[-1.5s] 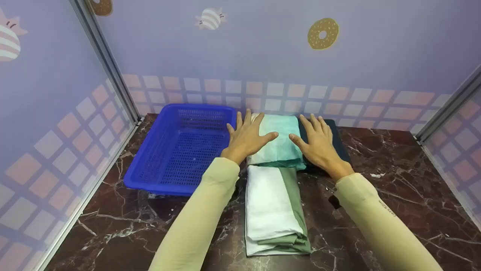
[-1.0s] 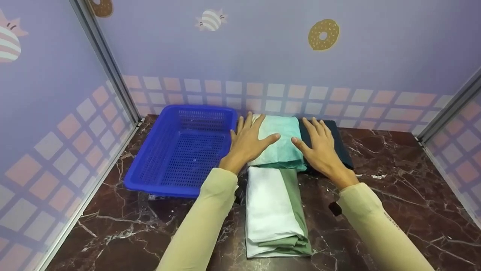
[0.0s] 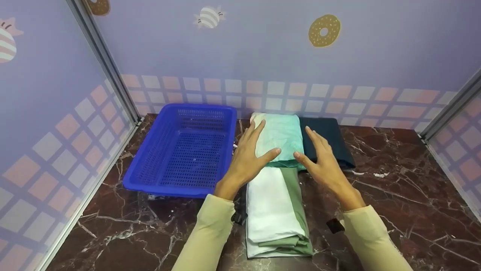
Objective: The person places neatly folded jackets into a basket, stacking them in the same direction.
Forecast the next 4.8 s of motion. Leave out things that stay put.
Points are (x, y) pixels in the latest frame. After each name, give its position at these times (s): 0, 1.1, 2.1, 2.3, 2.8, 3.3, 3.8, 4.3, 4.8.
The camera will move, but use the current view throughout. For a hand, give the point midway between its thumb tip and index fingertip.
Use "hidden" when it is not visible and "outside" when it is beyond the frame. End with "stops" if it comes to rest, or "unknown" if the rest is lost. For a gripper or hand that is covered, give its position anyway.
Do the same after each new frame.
folded white and green jacket: (277, 211) (277, 211) (277, 211) (278, 212) (278, 212) (279, 211) (278, 209) (279, 202) (285, 186)
left hand: (269, 131) (266, 155) (259, 169) (255, 173) (254, 180) (254, 180) (256, 182) (258, 175) (260, 162)
right hand: (298, 138) (299, 160) (294, 177) (293, 181) (291, 184) (290, 182) (289, 184) (292, 178) (300, 163)

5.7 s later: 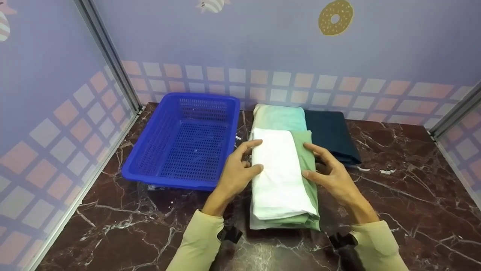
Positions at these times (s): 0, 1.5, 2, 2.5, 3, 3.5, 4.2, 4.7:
folded white and green jacket: (283, 177) (251, 152) (239, 142) (227, 133) (211, 127) (200, 124) (192, 127) (191, 133)
left hand: (259, 151) (226, 125) (214, 115) (203, 104) (188, 98) (178, 96) (171, 103) (170, 111)
right hand: (302, 156) (272, 133) (260, 123) (250, 115) (235, 110) (224, 109) (214, 113) (211, 120)

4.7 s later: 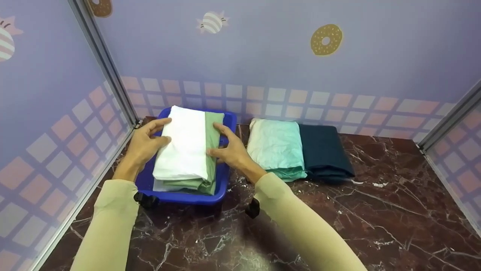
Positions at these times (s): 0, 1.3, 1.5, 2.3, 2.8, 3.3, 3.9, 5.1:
folded white and green jacket: (189, 148) (189, 156) (189, 158) (189, 164) stops
left hand: (168, 126) (169, 139) (169, 141) (177, 133) (192, 127) (213, 134) (232, 137) (263, 149)
right hand: (208, 135) (200, 147) (199, 151) (201, 145) (223, 139) (247, 144) (265, 150) (294, 149)

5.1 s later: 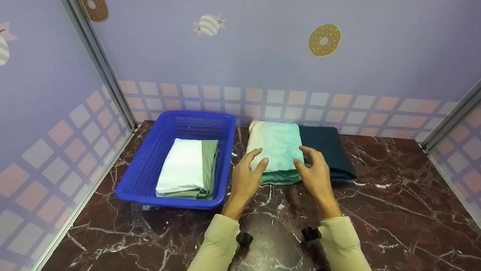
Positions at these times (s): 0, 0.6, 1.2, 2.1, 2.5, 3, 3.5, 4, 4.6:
folded mint and cream jacket: (276, 151) (276, 152) (275, 157) (279, 170) (277, 179) (277, 182) (276, 185) (277, 186) (283, 187)
left hand: (262, 151) (253, 157) (251, 159) (249, 162) (244, 162) (248, 166) (251, 166) (253, 167) (259, 168)
right hand: (294, 151) (292, 159) (294, 159) (300, 164) (296, 163) (291, 163) (294, 163) (290, 167) (295, 166)

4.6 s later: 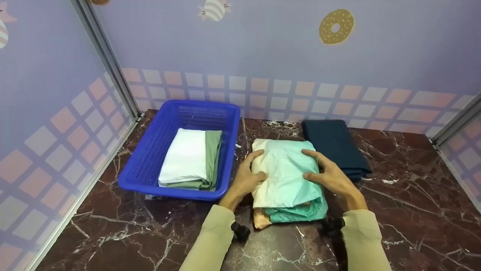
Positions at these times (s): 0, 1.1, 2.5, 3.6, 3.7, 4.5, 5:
folded mint and cream jacket: (287, 180) (297, 170) (285, 151) (253, 135) (251, 134) (239, 127) (223, 125)
left hand: (263, 160) (271, 151) (256, 131) (224, 113) (222, 113) (209, 107) (194, 103)
right hand: (300, 159) (314, 151) (307, 132) (277, 114) (275, 114) (262, 109) (248, 106)

